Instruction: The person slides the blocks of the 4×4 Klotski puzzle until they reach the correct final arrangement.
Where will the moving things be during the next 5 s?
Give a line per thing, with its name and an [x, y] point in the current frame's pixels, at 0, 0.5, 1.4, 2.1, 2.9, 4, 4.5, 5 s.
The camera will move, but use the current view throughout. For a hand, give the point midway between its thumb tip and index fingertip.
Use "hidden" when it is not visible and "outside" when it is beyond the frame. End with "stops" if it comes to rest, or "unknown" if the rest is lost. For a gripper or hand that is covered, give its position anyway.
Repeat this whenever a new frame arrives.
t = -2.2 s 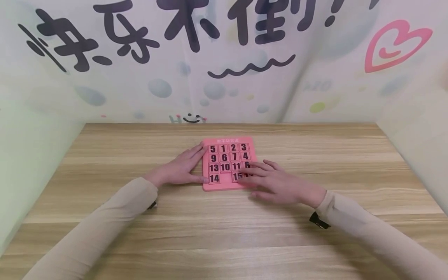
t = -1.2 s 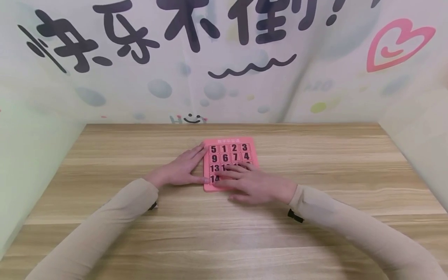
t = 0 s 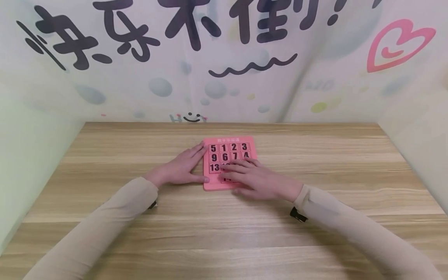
pink number 13 tile: [214, 167] [214, 168] [215, 177] stops
pink number 9 tile: [214, 157] [214, 157] [214, 157] [214, 157] [215, 166] stops
pink number 5 tile: [214, 148] [214, 148] [214, 148] [214, 148] [214, 148] [214, 149] [214, 157] [214, 157]
right hand: [226, 183] [219, 180] [221, 187] [215, 165] [221, 174] [219, 155] [221, 162] [228, 156]

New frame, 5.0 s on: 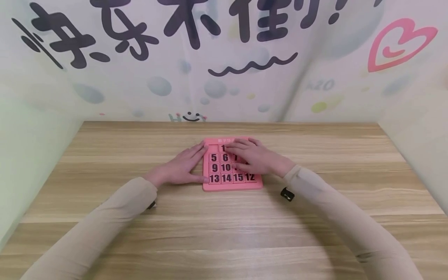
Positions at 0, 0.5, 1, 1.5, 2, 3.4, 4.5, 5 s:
pink number 1 tile: [223, 148] [214, 148] stops
pink number 2 tile: hidden hidden hidden [233, 147] [224, 148] stops
pink number 4 tile: [246, 156] [246, 156] [246, 156] [246, 156] [246, 156] [246, 156] [245, 150] [245, 147]
right hand: [227, 156] [219, 157] [232, 154] [235, 156] [227, 157] [243, 156] [250, 161] [250, 161]

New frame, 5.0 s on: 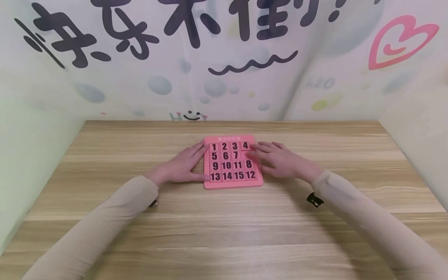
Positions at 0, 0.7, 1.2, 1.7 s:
pink number 8 tile: [249, 164] [249, 164] [247, 155] [247, 155]
right hand: [251, 160] [253, 175] [252, 164] unknown

